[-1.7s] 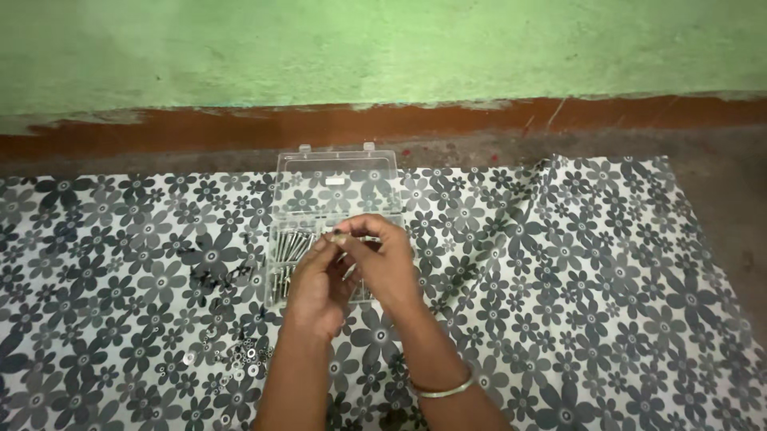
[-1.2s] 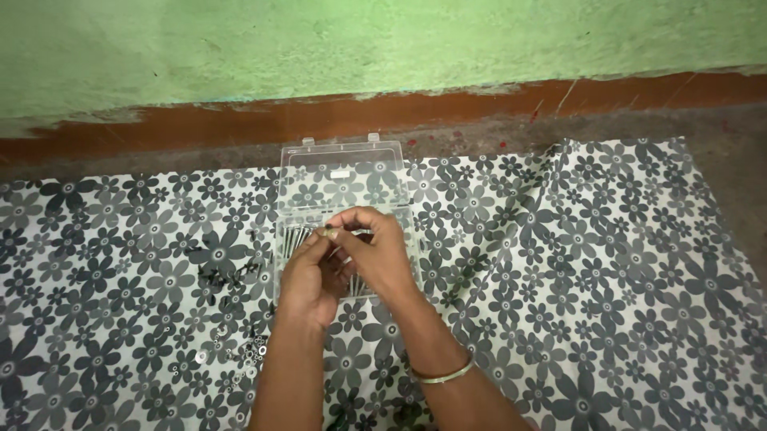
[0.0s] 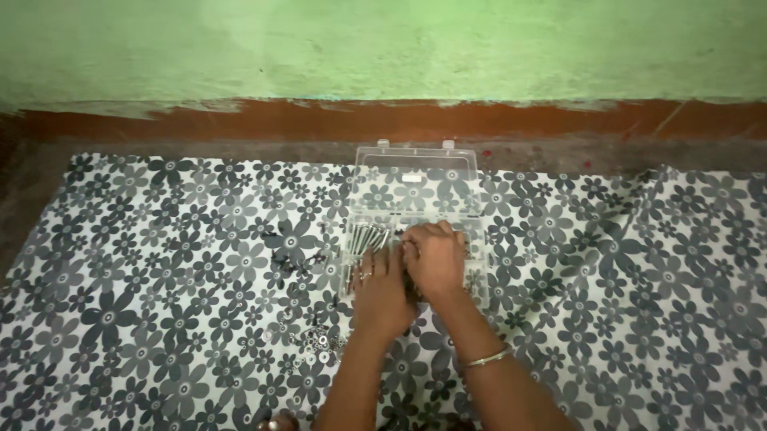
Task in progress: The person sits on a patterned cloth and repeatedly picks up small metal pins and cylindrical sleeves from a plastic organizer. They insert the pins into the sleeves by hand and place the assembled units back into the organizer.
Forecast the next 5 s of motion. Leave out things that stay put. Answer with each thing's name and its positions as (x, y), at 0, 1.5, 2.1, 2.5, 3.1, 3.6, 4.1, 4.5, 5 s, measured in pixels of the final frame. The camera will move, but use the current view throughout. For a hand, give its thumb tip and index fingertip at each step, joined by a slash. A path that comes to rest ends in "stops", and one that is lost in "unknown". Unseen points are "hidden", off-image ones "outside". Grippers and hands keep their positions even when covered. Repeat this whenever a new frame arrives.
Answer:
small dark metal pin: hidden hidden hidden hidden (396, 256) (419, 257) (410, 243) stops
left hand: (413, 292)/(393, 242) (391, 294)/(382, 244) (302, 281)/(298, 258) (309, 277)/(305, 263) (390, 263)/(390, 258) (421, 266)/(417, 261) (407, 253)/(408, 248) stops
right hand: (409, 245)/(407, 242) (400, 245)/(399, 236) (324, 266)/(313, 264) (315, 262)/(316, 262) (403, 260)/(396, 247) (423, 263)/(422, 253) (415, 252)/(414, 241) stops

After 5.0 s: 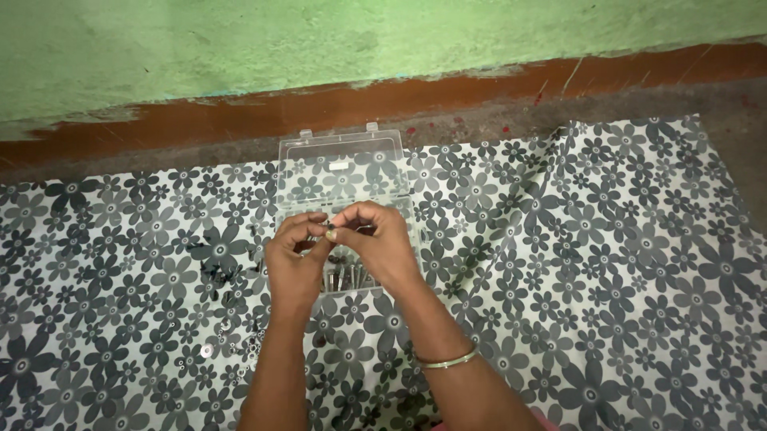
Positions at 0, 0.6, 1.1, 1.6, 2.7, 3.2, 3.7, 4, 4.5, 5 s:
small dark metal pin: (330, 225) (333, 226) (332, 226) (330, 227) (356, 229) hidden hidden hidden hidden hidden
left hand: (330, 236)/(329, 231) (332, 235)/(328, 230) (332, 236)/(328, 231) (330, 236)/(327, 233) (342, 266)/(319, 230) (346, 269)/(329, 234) (351, 270)/(332, 227) (356, 273)/(336, 223) stops
right hand: (333, 232)/(335, 227) (337, 233)/(338, 226) (336, 234)/(336, 226) (335, 235)/(334, 226) (365, 229)/(357, 222) (359, 247)/(345, 238) (357, 250)/(344, 231) (356, 250)/(348, 235) (357, 247)/(347, 226) (351, 250)/(342, 224)

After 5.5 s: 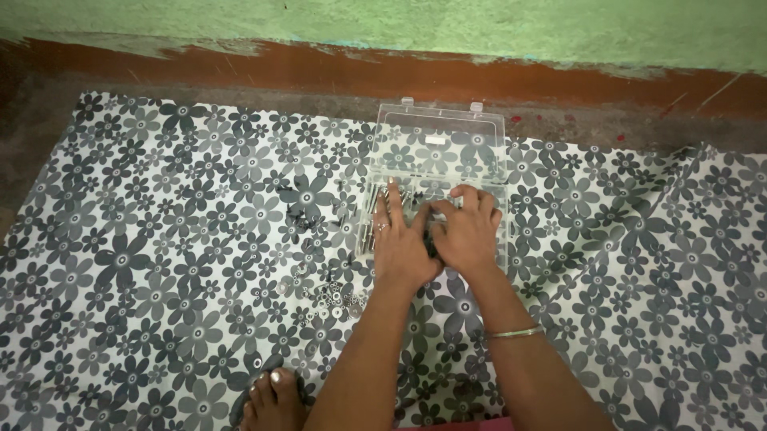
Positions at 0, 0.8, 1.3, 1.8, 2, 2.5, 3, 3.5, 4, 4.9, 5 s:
left hand: (441, 256)/(425, 200) (445, 255)/(426, 203) (444, 254)/(421, 205) (441, 251)/(427, 209) (440, 249)/(429, 210) (438, 250)/(422, 210) (435, 248)/(413, 207) (432, 248)/(412, 208) (427, 242)/(408, 206) (416, 195)/(415, 193) (417, 195)/(416, 191)
right hand: (439, 227)/(434, 207) (436, 224)/(446, 201) (446, 220)/(445, 206) (437, 223)/(435, 211) (436, 224)/(436, 212) (435, 227)/(436, 216) (428, 227)/(427, 204) (426, 230)/(425, 209) (440, 221)/(427, 199) (435, 222)/(437, 180) (433, 220)/(437, 181)

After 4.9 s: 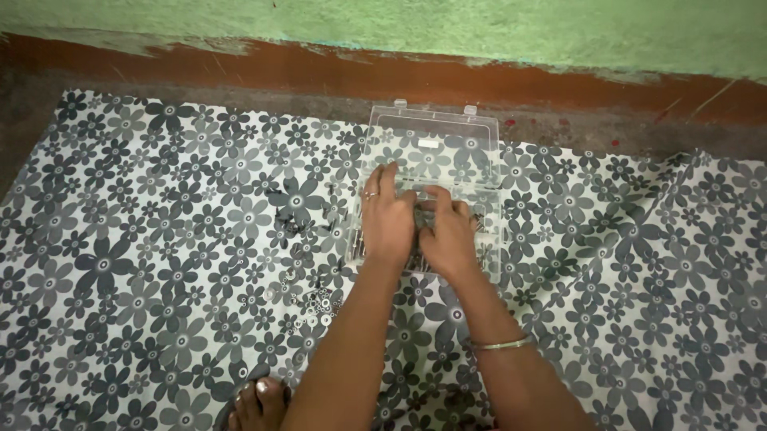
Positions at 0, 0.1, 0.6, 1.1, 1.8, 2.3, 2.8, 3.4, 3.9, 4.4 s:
small dark metal pin: hidden hidden hidden hidden hidden (378, 223) (426, 221) (424, 209) stops
left hand: (408, 204)/(407, 200) (409, 203)/(408, 199) (404, 204)/(405, 193) (353, 229)/(350, 217) (318, 244)/(317, 228) (374, 231)/(373, 224) (421, 227)/(426, 219) (418, 217)/(423, 207) stops
right hand: (427, 230)/(429, 188) (425, 229)/(430, 188) (426, 229)/(430, 191) (392, 225)/(381, 210) (328, 227)/(327, 227) (379, 230)/(378, 216) (432, 230)/(431, 218) (425, 217)/(429, 210) stops

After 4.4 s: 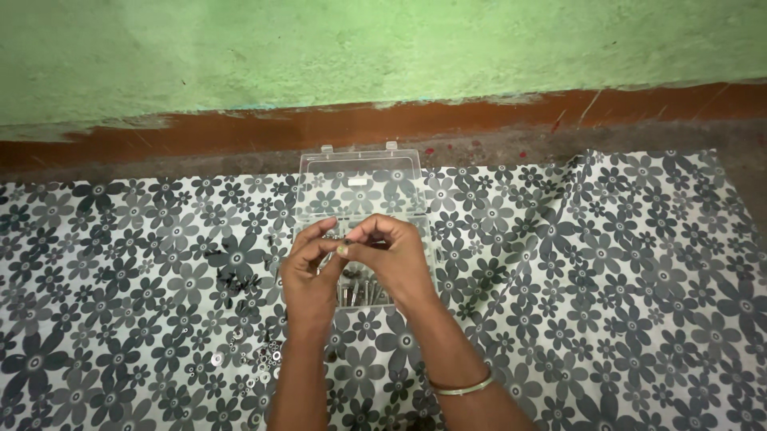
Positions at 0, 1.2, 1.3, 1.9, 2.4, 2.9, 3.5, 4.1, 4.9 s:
left hand: (345, 251)/(348, 245) (348, 250)/(348, 245) (348, 251)/(349, 245) (344, 251)/(343, 246) (344, 264)/(348, 246) (359, 274)/(340, 234) (358, 273)/(342, 234) (361, 279)/(337, 233) (367, 279)/(334, 233)
right hand: (344, 250)/(351, 242) (348, 249)/(352, 240) (347, 246)/(351, 233) (363, 249)/(353, 239) (361, 252)/(362, 244) (359, 243)/(356, 238) (360, 241)/(353, 235) (365, 240)/(361, 228) (355, 238)/(353, 233)

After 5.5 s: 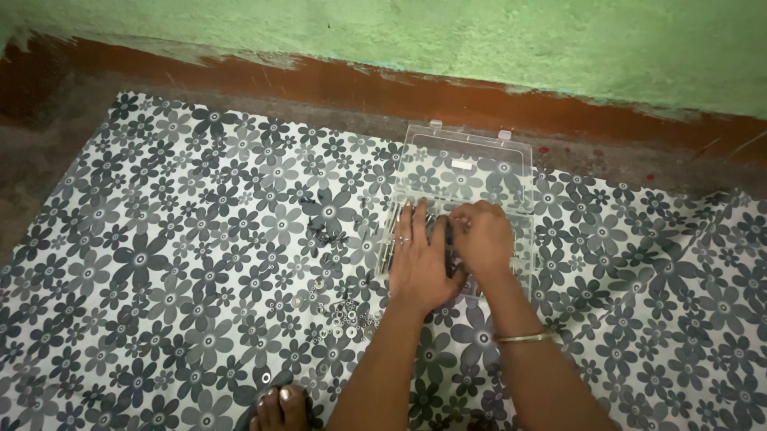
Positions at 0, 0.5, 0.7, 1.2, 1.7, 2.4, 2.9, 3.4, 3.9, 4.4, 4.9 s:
small dark metal pin: hidden hidden hidden hidden (354, 225) (484, 249) (503, 241) (514, 247) (503, 245) stops
left hand: (461, 270)/(439, 214) (413, 242)/(408, 213) (343, 227)/(339, 214) (326, 256)/(328, 242) (331, 247)/(340, 236) (478, 259)/(485, 244) (496, 248)/(507, 233) (504, 248)/(511, 239) (494, 248)/(503, 237) (489, 246)/(491, 240) (497, 244)/(495, 234)
right hand: (453, 220)/(454, 218) (423, 220)/(422, 211) (374, 236)/(371, 230) (351, 242)/(344, 231) (361, 232)/(361, 227) (495, 262)/(493, 251) (503, 248)/(504, 236) (511, 251)/(508, 227) (503, 252)/(499, 229) (501, 251)/(491, 227) (504, 249)/(492, 223)

